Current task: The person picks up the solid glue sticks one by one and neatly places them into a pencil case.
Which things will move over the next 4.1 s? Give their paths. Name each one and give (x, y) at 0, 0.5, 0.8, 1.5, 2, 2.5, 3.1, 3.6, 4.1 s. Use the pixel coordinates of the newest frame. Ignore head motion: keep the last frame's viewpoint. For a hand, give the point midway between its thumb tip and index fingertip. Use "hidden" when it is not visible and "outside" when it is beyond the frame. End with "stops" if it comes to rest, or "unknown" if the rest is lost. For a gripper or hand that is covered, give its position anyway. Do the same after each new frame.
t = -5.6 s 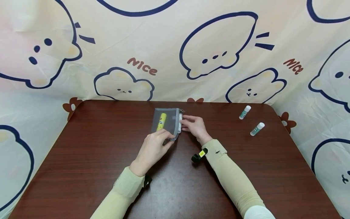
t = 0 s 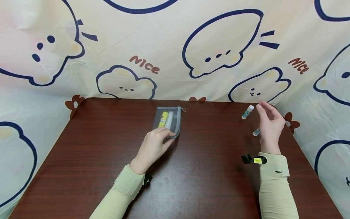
white glue stick with green label: (256, 132) (256, 132) (256, 132) (256, 132) (261, 128) (261, 127) (259, 123) (256, 120) (256, 118)
right hand: (257, 103) (271, 107) (273, 110) (263, 122) (256, 127) (256, 126) (255, 122) (252, 119) (252, 116)

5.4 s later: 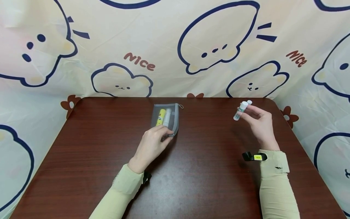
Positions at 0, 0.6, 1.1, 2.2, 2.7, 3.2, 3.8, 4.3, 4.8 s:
white glue stick with green label: (241, 111) (234, 111) (226, 114) (204, 113) (197, 114) (190, 115) (183, 117) (180, 118) (172, 119)
right hand: (237, 109) (231, 109) (223, 110) (202, 110) (194, 110) (187, 110) (180, 113) stops

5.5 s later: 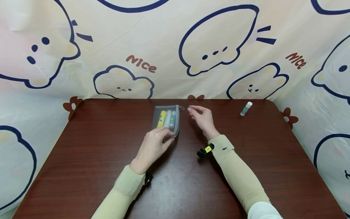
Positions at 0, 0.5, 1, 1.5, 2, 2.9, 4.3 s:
right hand: (186, 107) (193, 103) (203, 101) (212, 99) (221, 97) (236, 96) (254, 99)

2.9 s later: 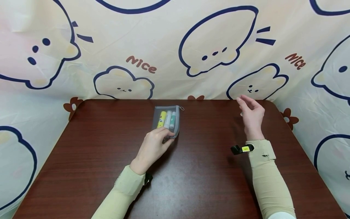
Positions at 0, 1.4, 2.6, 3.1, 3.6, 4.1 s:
right hand: (236, 96) (254, 99) (244, 107) stops

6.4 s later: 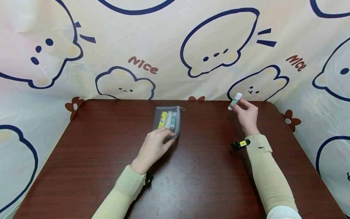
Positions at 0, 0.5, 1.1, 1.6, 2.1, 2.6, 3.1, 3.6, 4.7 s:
white glue stick with green label: (235, 102) (230, 100) (221, 102) (213, 104) (209, 105) (203, 107) (196, 111) (191, 115) (180, 121)
right hand: (231, 101) (225, 100) (217, 101) (209, 103) (204, 105) (199, 106) (193, 110) (188, 114) (178, 118)

